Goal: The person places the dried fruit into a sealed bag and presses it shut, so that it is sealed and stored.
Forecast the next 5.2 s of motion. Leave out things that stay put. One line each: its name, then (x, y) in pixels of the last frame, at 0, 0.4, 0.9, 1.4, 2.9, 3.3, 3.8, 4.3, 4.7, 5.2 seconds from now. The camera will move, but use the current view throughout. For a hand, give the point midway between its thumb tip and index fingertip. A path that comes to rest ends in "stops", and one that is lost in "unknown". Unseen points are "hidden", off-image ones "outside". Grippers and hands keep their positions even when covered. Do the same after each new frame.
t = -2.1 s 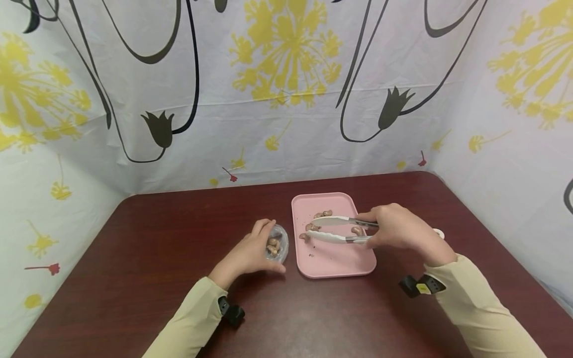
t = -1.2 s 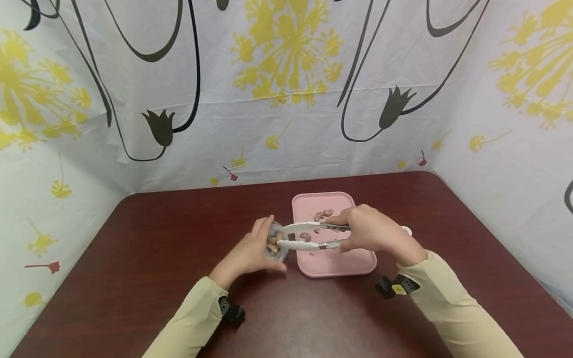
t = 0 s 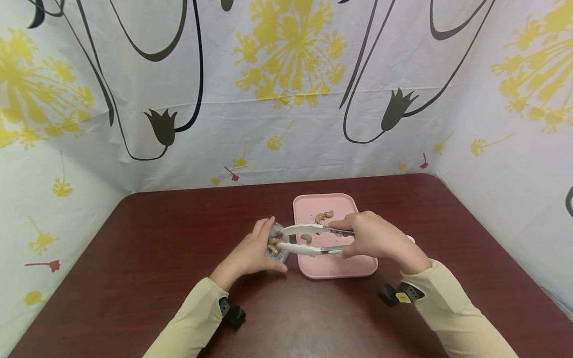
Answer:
white and steel tongs: (319, 240) (332, 235) (341, 237) (343, 239) (344, 239) (344, 237) (338, 232) (328, 230) (317, 232) (308, 232)
brown cashew nut: (306, 238) (306, 238) (306, 238) (306, 238) (307, 238) (307, 237) (298, 232) (288, 230) (278, 234) hidden
right hand: (341, 241) (352, 238) (361, 240) (362, 241) (362, 241) (362, 239) (357, 236) (346, 235) (334, 235) (325, 240)

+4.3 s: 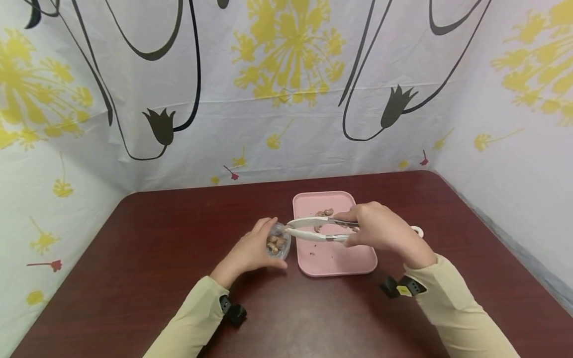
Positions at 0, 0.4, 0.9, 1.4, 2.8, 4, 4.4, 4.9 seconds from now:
white and steel tongs: (327, 229) (316, 231) (307, 230) (314, 232) (351, 221) (388, 227) (384, 227) (369, 227)
brown cashew nut: hidden hidden hidden hidden hidden (353, 226) (349, 226) (334, 226)
right hand: (345, 234) (333, 234) (325, 239) (329, 236) (367, 225) (403, 231) (401, 233) (385, 231)

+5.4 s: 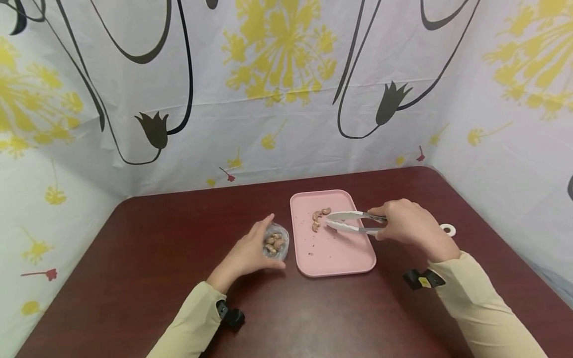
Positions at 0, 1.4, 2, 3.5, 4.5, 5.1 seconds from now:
white and steel tongs: (363, 223) (369, 228) (367, 228) (311, 237) (325, 232) (345, 224)
brown cashew nut: (326, 222) (329, 227) (327, 227) (272, 241) hidden hidden
right hand: (377, 225) (385, 233) (384, 231) (329, 241) (344, 235) (362, 226)

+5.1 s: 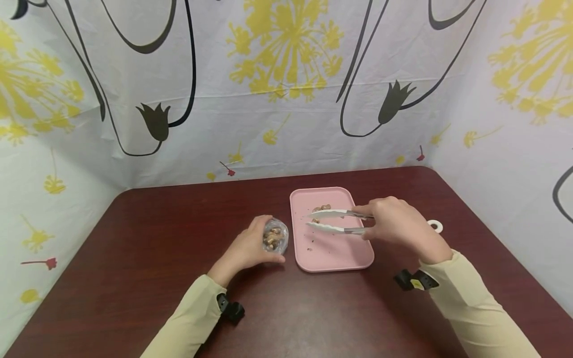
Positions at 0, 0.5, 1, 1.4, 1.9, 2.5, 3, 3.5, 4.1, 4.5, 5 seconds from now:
white and steel tongs: (346, 222) (353, 220) (352, 220) (353, 224) (353, 223) (352, 224) (341, 220) (320, 220) (304, 223) (310, 222) (327, 218)
brown cashew nut: (314, 222) (314, 222) (314, 222) (313, 226) (314, 227) (313, 228) (301, 223) (279, 227) hidden hidden hidden
right hand: (362, 224) (370, 223) (368, 225) (371, 228) (368, 227) (368, 228) (359, 222) (337, 222) (320, 223) (327, 224) (342, 220)

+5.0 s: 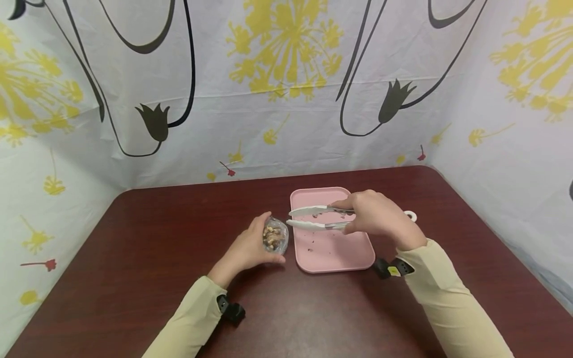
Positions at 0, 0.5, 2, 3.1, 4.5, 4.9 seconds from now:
white and steel tongs: (327, 218) (346, 213) (359, 209) (354, 209) (311, 225) (313, 222)
brown cashew nut: (326, 208) (326, 208) (326, 208) (319, 206) (272, 227) hidden
right hand: (343, 220) (361, 216) (376, 212) (370, 213) (328, 227) (330, 226)

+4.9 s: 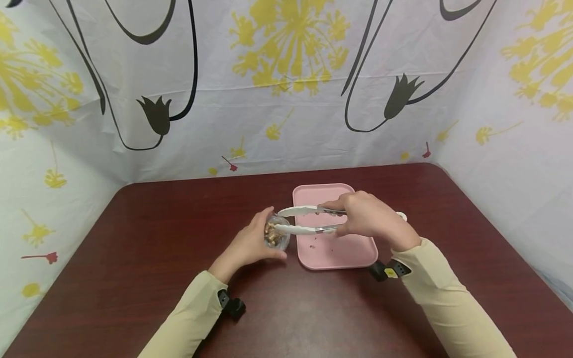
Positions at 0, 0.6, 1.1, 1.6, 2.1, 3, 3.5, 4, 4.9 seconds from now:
white and steel tongs: (316, 220) (326, 217) (339, 212) (348, 209) (356, 207) (357, 209) (350, 211) (339, 212) (316, 220)
brown cashew nut: (318, 210) (318, 210) (318, 210) (318, 210) (318, 210) (317, 209) (309, 212) (297, 215) (273, 224)
right hand: (333, 224) (343, 220) (356, 215) (364, 212) (373, 212) (373, 212) (366, 214) (357, 215) (335, 221)

